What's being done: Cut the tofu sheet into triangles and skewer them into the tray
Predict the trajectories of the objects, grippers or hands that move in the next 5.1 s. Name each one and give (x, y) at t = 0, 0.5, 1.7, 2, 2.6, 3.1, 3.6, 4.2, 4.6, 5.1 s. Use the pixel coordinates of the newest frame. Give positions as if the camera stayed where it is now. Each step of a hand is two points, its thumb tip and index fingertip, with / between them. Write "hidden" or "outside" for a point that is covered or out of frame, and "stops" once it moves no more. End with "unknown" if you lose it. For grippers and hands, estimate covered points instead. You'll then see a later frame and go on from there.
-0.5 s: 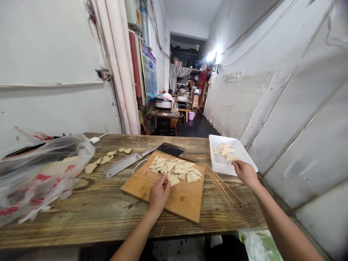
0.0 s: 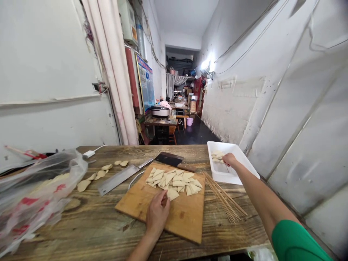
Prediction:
bamboo skewer: hidden hidden (213, 209) (190, 214) (181, 219) (179, 218) (183, 224) (177, 224) (174, 231) (174, 230)
tofu triangle: (172, 194) (172, 194) (162, 197) (160, 198) (155, 192) (153, 193) (157, 195) (162, 198) (162, 201) (162, 202)
left hand: (168, 198)/(168, 191) (170, 199)/(169, 192) (162, 198)/(166, 196) (156, 204)/(153, 198) (151, 198)/(154, 195) (151, 198)/(156, 192) (155, 202)/(154, 197) (159, 200)/(158, 196) (158, 200)/(158, 200) (159, 201)/(159, 200)
right hand: (220, 159)/(223, 160) (223, 158)/(226, 159) (221, 222)/(220, 223) (203, 240)/(199, 235) (196, 250)/(191, 245) (193, 247)/(188, 244) (191, 248)/(184, 239) (187, 258)/(182, 251) outside/(181, 247) outside/(180, 246)

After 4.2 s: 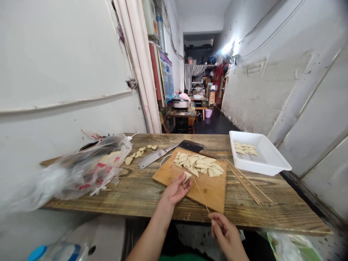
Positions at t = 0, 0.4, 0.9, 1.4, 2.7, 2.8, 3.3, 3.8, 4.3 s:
tofu triangle: (188, 175) (188, 178) (187, 178) (188, 179) (193, 182) (193, 181) (195, 183) (199, 185) (212, 196)
left hand: (186, 176)/(185, 173) (185, 176)/(185, 176) (186, 177)/(185, 176) (186, 177)/(186, 176) (191, 178)/(192, 180) (191, 177)/(192, 180) (193, 180)/(195, 182) (198, 181)/(199, 184) (210, 190)/(214, 194)
right hand: (212, 220)/(206, 216) (211, 223)/(206, 213) (211, 221)/(205, 212) (210, 222)/(204, 212) (210, 220)/(203, 211) (210, 221)/(203, 211) (209, 221)/(203, 210) (210, 219)/(203, 208) (213, 208)/(209, 207)

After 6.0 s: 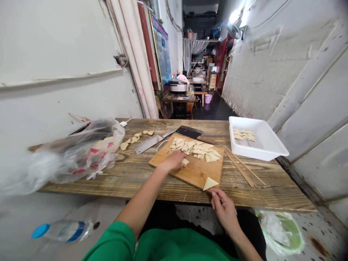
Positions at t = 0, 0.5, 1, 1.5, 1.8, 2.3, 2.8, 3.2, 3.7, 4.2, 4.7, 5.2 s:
bamboo skewer: (205, 175) (203, 179) (193, 182) (193, 181) (194, 180) (194, 180) (194, 180) (195, 181) (196, 181) (197, 181) stops
tofu triangle: (209, 183) (207, 186) (198, 192) (198, 191) (199, 190) (199, 189) (199, 190) (199, 190) (200, 191) (200, 190) (200, 188) (200, 185)
tofu triangle: (185, 162) (181, 167) (184, 159) (185, 160) (186, 160) (188, 162) (188, 163) (190, 163) (192, 165) (194, 167) (194, 167) (196, 169)
left hand: (185, 166)/(186, 159) (182, 168)/(183, 162) (181, 161)/(182, 160) (183, 161)/(183, 160) (184, 162)/(184, 161) (187, 164)/(185, 163) (187, 159)/(188, 158) (188, 160)/(189, 160) (191, 162)/(192, 162) (192, 163)/(193, 163) (194, 164)/(194, 163) (196, 166)/(196, 166)
right hand: (212, 192)/(208, 191) (210, 195)/(206, 194) (201, 202)/(197, 202) (201, 199)/(197, 201) (201, 199)/(197, 200) (202, 199)/(197, 199) (202, 200)/(196, 199) (202, 200)/(197, 199) (203, 201)/(197, 199) (203, 201)/(199, 198) (203, 199)/(199, 196) (203, 195)/(198, 193)

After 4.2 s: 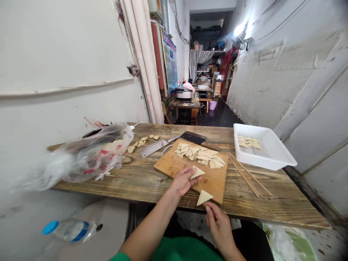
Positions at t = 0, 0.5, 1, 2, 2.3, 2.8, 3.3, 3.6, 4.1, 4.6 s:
bamboo skewer: (201, 187) (201, 186) (201, 184) (211, 181) (211, 180) (210, 180) (210, 182) (203, 185) (199, 189) (198, 190)
tofu triangle: (204, 196) (204, 195) (203, 192) (212, 187) (212, 186) (211, 186) (212, 190) (207, 195) (203, 197) (202, 199)
tofu triangle: (198, 173) (198, 173) (200, 175) (209, 177) (209, 176) (208, 176) (208, 180) (203, 184) (198, 187) (197, 188)
tofu triangle: hidden hidden hidden hidden hidden (186, 156) (185, 166) (187, 166) stops
left hand: (196, 169)/(197, 169) (198, 169)/(198, 169) (200, 172)/(200, 172) (193, 158)/(194, 151) (197, 156)/(199, 150) (188, 160)/(190, 155) (187, 168)/(185, 161) (188, 167)/(187, 164) (187, 166)/(188, 166) (187, 165)/(188, 165)
right hand: (207, 208)/(202, 205) (206, 206)/(202, 203) (206, 202)/(202, 200) (215, 196)/(210, 195) (215, 196)/(210, 194) (215, 196)/(210, 194) (214, 198)/(208, 200) (211, 204)/(205, 206) (207, 208)/(202, 207) (206, 209)/(201, 208)

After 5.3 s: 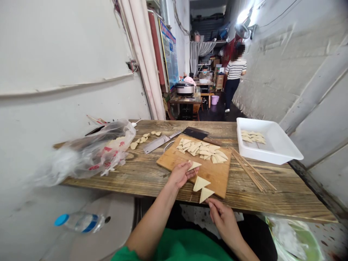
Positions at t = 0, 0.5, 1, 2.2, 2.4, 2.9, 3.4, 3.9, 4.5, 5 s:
bamboo skewer: (202, 186) (204, 186) (204, 185) (209, 181) (214, 177) (260, 136) (250, 137) (253, 138) hidden hidden
tofu triangle: (206, 194) (207, 193) (207, 192) (212, 188) (219, 184) (264, 138) (251, 139) hidden hidden hidden
tofu triangle: (201, 183) (202, 183) (203, 182) (207, 178) (213, 174) (259, 135) (249, 135) hidden hidden hidden
tofu triangle: (195, 165) (198, 168) (198, 168) (203, 168) (208, 165) (256, 132) (248, 132) hidden hidden hidden
bamboo skewer: hidden hidden hidden hidden hidden hidden hidden hidden (244, 166) (206, 172)
tofu triangle: hidden hidden hidden hidden hidden hidden hidden hidden (197, 150) (188, 158)
left hand: (193, 163)/(193, 164) (197, 166)/(197, 167) (198, 164)/(199, 164) (198, 165)/(200, 163) (195, 164)/(194, 162) (193, 166)/(191, 163) (194, 167)/(192, 163) (203, 157)/(206, 153) (200, 151)/(201, 149) (185, 154)/(187, 152)
right hand: (209, 204)/(204, 202) (211, 203)/(205, 201) (212, 203)/(205, 200) (215, 198)/(210, 197) (227, 192)/(219, 191) (265, 139)/(267, 141) (254, 131)/(257, 130) (252, 169)/(254, 173) (258, 169)/(255, 172) (215, 190)/(211, 189)

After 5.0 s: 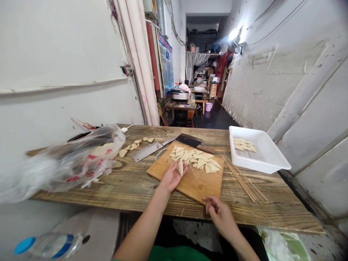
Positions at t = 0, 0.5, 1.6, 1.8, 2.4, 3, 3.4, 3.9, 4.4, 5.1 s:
bamboo skewer: (199, 182) (190, 191) (189, 194) (188, 195) (189, 193) (191, 195) stops
tofu triangle: (181, 167) (175, 168) (177, 170) (178, 171) (180, 171) (184, 173) (189, 175) (188, 177) stops
left hand: (178, 163)/(180, 161) (173, 159)/(178, 162) (175, 168)/(176, 167) (176, 168)/(177, 167) (178, 169)/(178, 168) (183, 171)/(181, 171) (187, 173)/(185, 173) (185, 172)/(188, 172) stops
right hand: (208, 202)/(204, 201) (198, 210)/(193, 210) (200, 221)/(193, 210) (198, 219)/(192, 208) (198, 218)/(193, 207) (199, 217)/(192, 209) (199, 217)/(191, 208) (197, 220)/(190, 212) (197, 220)/(190, 210) (200, 222)/(193, 209)

